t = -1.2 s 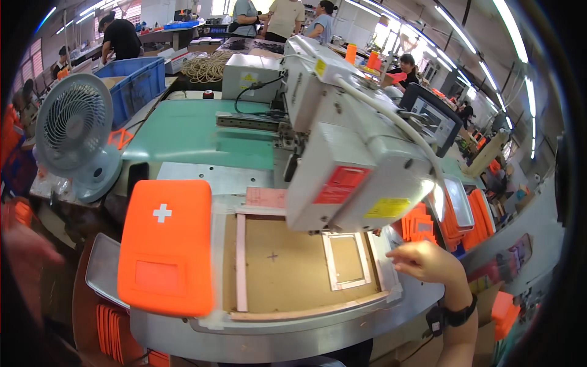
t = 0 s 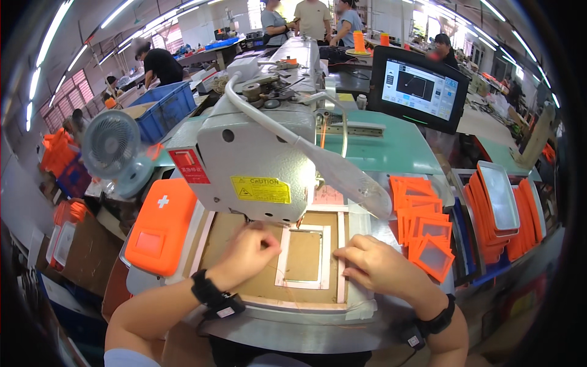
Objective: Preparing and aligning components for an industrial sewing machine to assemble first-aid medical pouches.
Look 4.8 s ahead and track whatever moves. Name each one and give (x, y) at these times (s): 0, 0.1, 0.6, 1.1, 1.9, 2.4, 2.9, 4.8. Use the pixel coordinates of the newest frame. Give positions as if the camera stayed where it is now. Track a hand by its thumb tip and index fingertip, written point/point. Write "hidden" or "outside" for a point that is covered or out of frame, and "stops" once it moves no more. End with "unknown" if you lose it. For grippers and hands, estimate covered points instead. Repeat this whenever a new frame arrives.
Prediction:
orange first-aid pouch shell with white cross: (160, 226) (160, 226) (160, 226) (160, 226) (160, 226) (160, 226) (160, 226) (263, 178)
orange-bordered clear window pocket: (431, 258) (431, 258) (431, 258) (431, 258) (430, 252) (443, 251) (448, 242) (364, 280)
left hand: (278, 248)/(273, 244) (278, 256)/(272, 254) (257, 251)/(259, 251) (237, 228)/(239, 228) (250, 261)/(250, 226) (207, 324)/(208, 298) (166, 269)/(133, 236) (154, 328)/(131, 261)
right hand: (348, 273)/(342, 257) (348, 272)/(342, 256) (347, 268)/(342, 255) (351, 273)/(342, 254) (439, 269)/(451, 247) (460, 257)/(465, 246) (472, 248)/(477, 242) (375, 305)/(384, 275)

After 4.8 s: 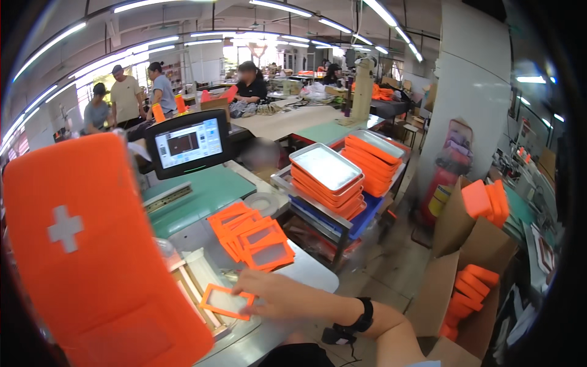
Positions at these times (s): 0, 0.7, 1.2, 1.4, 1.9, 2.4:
orange first-aid pouch shell with white cross: (96, 266) (407, 225) (365, 239) (328, 250) hidden hidden
left hand: outside/(73, 347) (247, 362)/(248, 343) outside outside unknown
right hand: (245, 313)/(234, 290) (403, 265)/(404, 257) (362, 248)/(359, 247) (356, 249)/(353, 251) (371, 350)/(371, 356) (391, 366)/outside

